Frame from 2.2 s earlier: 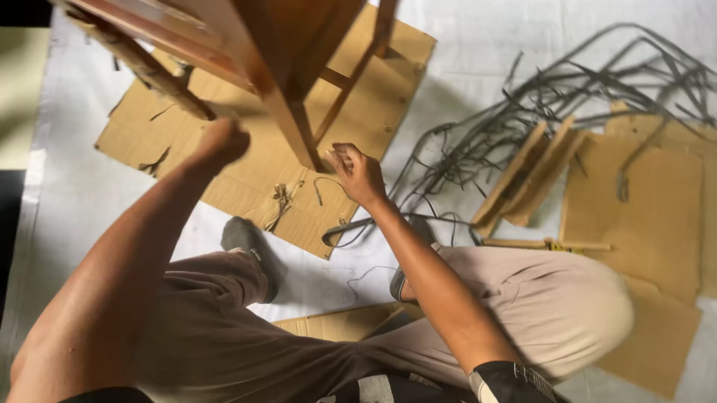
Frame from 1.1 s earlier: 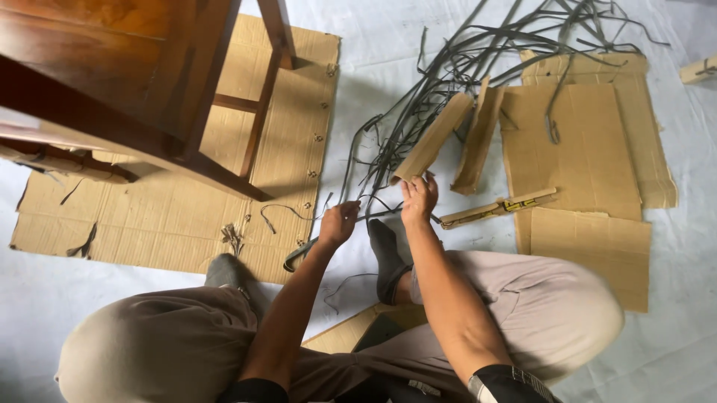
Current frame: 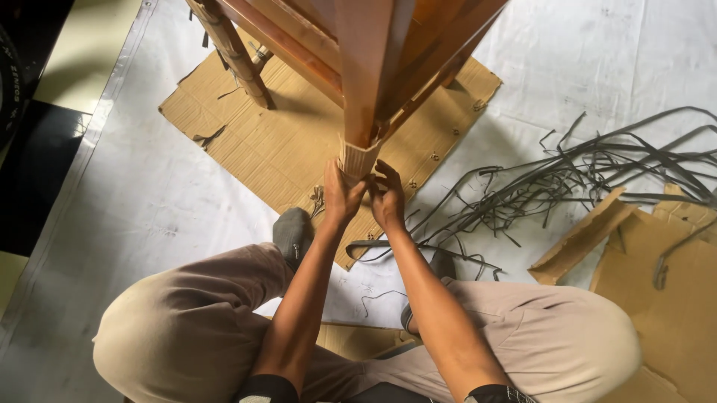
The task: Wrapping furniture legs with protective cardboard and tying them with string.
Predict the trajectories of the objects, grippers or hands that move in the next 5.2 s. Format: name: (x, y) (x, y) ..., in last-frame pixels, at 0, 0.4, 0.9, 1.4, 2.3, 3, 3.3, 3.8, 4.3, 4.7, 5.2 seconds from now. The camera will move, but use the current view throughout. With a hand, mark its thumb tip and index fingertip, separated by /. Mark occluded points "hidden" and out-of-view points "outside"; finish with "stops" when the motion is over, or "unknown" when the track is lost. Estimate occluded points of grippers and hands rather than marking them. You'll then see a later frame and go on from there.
folded cardboard strip: (358, 162) (352, 159) (354, 153) (356, 154) (353, 155) (354, 157) (354, 157) (357, 158) (359, 151) (358, 149) (356, 145)
left hand: (367, 180)/(349, 163) (367, 169)/(325, 133) (371, 161)/(346, 130) (371, 160)/(331, 128) (348, 152)/(329, 117) (360, 157)/(330, 131) (375, 158)/(340, 136) (362, 163)/(340, 127) (385, 158)/(354, 121) (386, 160)/(365, 124) (382, 157)/(366, 124)
right hand: (370, 178)/(378, 161) (371, 179)/(378, 157) (369, 178)/(372, 153) (360, 171)/(379, 141) (349, 166)/(370, 157) (362, 163)/(373, 164) (378, 162)/(383, 154) (363, 168)/(380, 144) (361, 164)/(370, 141) (357, 165)/(362, 147) (355, 167)/(365, 154)

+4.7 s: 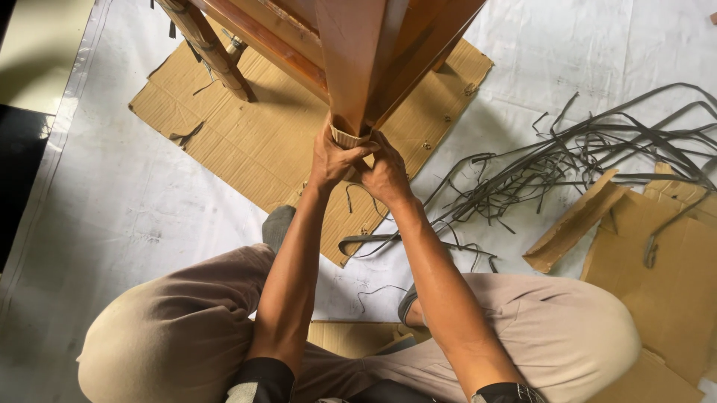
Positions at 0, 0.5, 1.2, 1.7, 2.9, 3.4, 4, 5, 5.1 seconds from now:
short black tie string: hidden hidden hidden hidden hidden (420, 215) (423, 214) (384, 130) (378, 132)
left hand: (379, 151)/(356, 113) (375, 147)/(357, 113) (362, 205)/(357, 204) (390, 241)/(389, 236) (421, 229)/(421, 227) (409, 199)/(411, 205) (404, 218)/(404, 217) (384, 134)/(339, 97) (383, 142)/(354, 104)
right hand: (349, 157)/(354, 138) (347, 159)/(357, 145) (402, 219)/(399, 211) (410, 240)/(408, 241) (463, 216)/(471, 206) (397, 230)/(394, 230) (459, 188)/(453, 184) (386, 113)/(385, 109) (368, 120)/(369, 111)

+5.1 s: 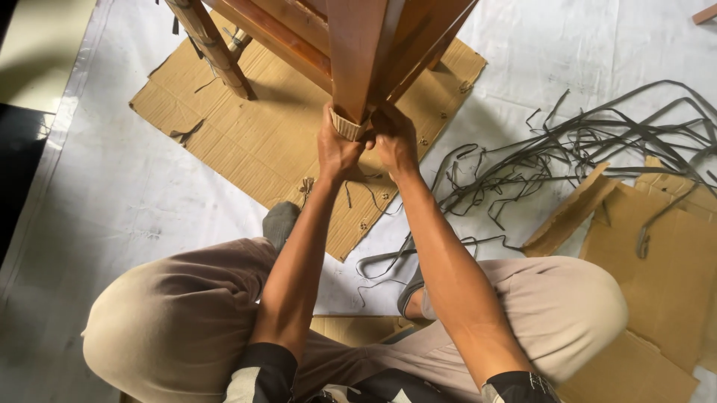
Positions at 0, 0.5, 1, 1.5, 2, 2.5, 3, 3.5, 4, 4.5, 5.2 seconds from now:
folded cardboard strip: (350, 129) (343, 135) (335, 142) stops
short black tie string: (373, 125) (318, 111) (309, 100) (323, 128) (333, 129) (335, 130) (333, 140) (332, 140) (337, 144) (330, 139) (338, 149)
left hand: (378, 137)/(350, 99) (363, 147)/(354, 116) (307, 103)/(309, 94) (314, 132)/(314, 130) (310, 135)/(313, 132) (326, 144)/(328, 141) (341, 153)/(341, 153) (340, 152)/(342, 153) (344, 153)/(345, 154) (351, 158)/(348, 155) (346, 171)/(343, 161)
right hand: (364, 114)/(365, 105) (327, 128)/(344, 123) (317, 119)/(333, 113) (319, 129)/(336, 117) (341, 136)/(354, 119) (338, 137)/(356, 131) (349, 144)/(352, 138) (344, 162)/(339, 165) (352, 187)/(345, 186) (338, 140)/(343, 143) (348, 155)/(353, 159)

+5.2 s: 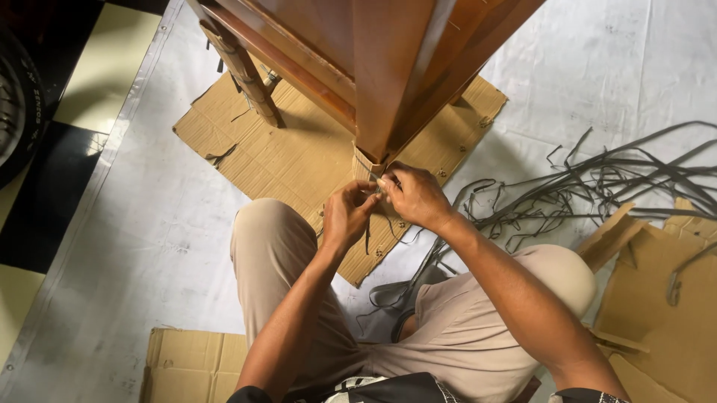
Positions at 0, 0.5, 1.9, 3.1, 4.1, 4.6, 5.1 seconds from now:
left hand: (380, 197)/(377, 188) (373, 186)/(372, 186) (375, 199)/(376, 199) (354, 169)/(371, 182) (351, 175)/(366, 179) (371, 189)/(377, 181) (351, 179)/(347, 181)
right hand: (383, 183)/(387, 187) (385, 195)/(390, 197) (377, 191)/(366, 180) (380, 180)/(379, 196) (385, 173)/(381, 190) (378, 183)/(379, 196) (381, 177)/(378, 176)

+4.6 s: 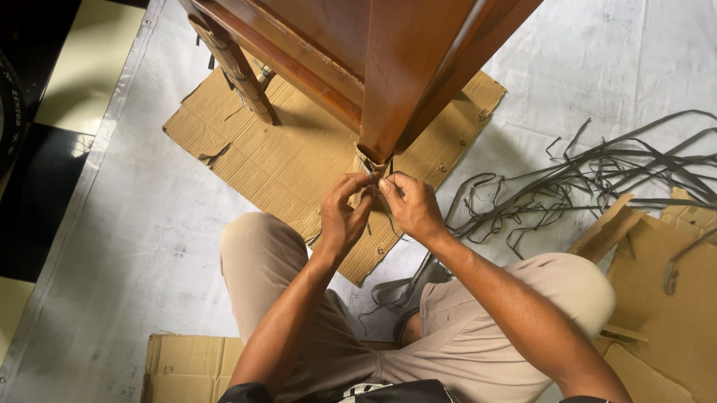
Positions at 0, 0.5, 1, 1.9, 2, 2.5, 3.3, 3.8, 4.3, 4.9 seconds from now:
left hand: (374, 189)/(380, 180) (353, 179)/(349, 180) (345, 167)/(345, 167) (358, 178)/(362, 177) (355, 174)/(361, 175) (363, 183)/(377, 188) (353, 180)/(363, 179) (372, 195)/(382, 194) (369, 185)/(371, 164) (375, 168)/(370, 171)
right hand: (381, 183)/(382, 195) (384, 176)/(381, 175) (401, 173)/(394, 171) (404, 171)/(405, 172) (409, 171)/(405, 170) (411, 175)/(396, 173) (415, 179)/(397, 178) (388, 185)/(373, 174) (379, 176)/(370, 171) (383, 176)/(377, 174)

